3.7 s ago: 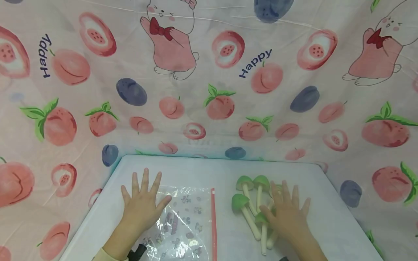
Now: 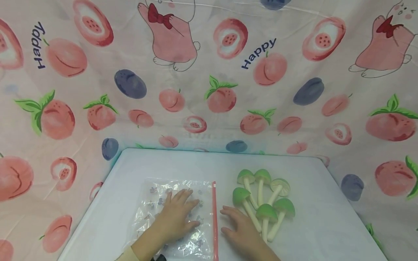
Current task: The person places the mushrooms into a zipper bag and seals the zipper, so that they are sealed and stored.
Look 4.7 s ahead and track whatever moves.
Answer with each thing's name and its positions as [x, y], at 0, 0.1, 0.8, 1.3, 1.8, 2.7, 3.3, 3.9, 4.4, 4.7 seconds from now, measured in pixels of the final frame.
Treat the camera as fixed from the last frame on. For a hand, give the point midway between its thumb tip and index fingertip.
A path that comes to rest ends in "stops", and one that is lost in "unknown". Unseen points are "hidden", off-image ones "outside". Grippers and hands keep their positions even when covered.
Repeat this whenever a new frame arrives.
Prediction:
left hand: [201, 211] [202, 212] [204, 218] [203, 220] [202, 216] [198, 212] [198, 210] [196, 208] [195, 207] [196, 210]

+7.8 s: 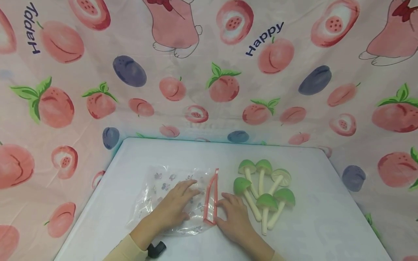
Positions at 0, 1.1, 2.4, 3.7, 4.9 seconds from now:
right hand: [217, 210] [216, 210] [217, 210] [214, 206] [210, 198]

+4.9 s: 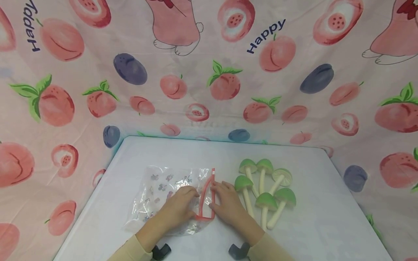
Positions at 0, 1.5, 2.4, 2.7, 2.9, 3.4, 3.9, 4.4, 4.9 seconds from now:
left hand: [198, 205] [199, 201] [202, 197] [204, 198] [204, 198] [201, 199] stops

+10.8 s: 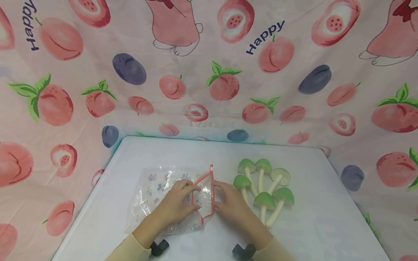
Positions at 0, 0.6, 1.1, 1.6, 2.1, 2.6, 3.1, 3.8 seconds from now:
right hand: [213, 192] [219, 189] [225, 185] [234, 180] [244, 178] [256, 179] [267, 182] [275, 190]

